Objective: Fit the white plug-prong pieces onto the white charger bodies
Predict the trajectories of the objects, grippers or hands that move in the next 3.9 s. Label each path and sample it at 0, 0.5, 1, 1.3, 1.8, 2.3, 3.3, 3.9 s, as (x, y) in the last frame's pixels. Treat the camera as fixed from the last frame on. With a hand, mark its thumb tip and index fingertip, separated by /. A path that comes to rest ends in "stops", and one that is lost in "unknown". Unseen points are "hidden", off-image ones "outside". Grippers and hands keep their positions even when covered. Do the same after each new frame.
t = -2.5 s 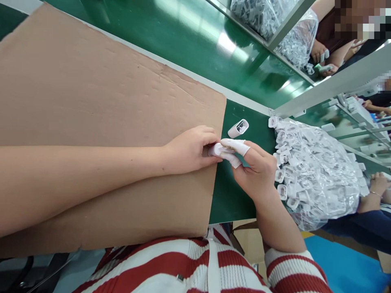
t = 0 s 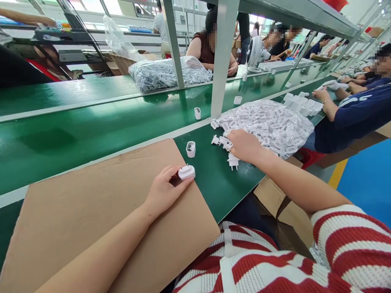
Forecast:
white charger body: (187, 174) (140, 141) (124, 127) (120, 125) stops
white plug-prong piece: (186, 169) (132, 137) (118, 122) (114, 119) (114, 119) (114, 119) hidden hidden
white charger body: (197, 113) (197, 113) (197, 113) (197, 113) (159, 123) (189, 172) (185, 176) (169, 154)
white plug-prong piece: hidden (209, 131) (204, 135) (204, 134) (198, 138) (187, 165) (186, 172) (168, 148)
left hand: (192, 177)/(188, 175) (150, 151)/(142, 150) (123, 137)/(103, 134) (165, 123)/(153, 117) (161, 131)/(157, 126) (195, 176)/(193, 172) (194, 173)/(193, 176) (177, 157)/(173, 152)
right hand: (232, 145)/(227, 142) (213, 136)/(205, 127) (204, 140)/(202, 130) (204, 136)/(201, 131) (200, 138)/(200, 135) (197, 161)/(185, 159) (193, 165)/(186, 169) (215, 142)/(207, 134)

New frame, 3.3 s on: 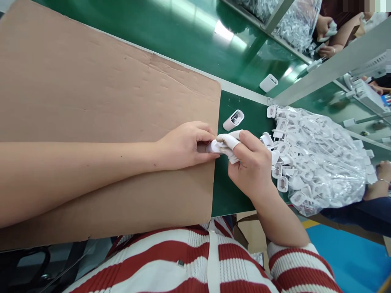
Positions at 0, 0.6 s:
white charger body: (210, 147) (242, 118)
white plug-prong piece: (216, 146) (218, 102)
left hand: (222, 154)/(215, 153) (220, 122)/(218, 111)
right hand: (231, 146)/(218, 143) (266, 137)/(265, 121)

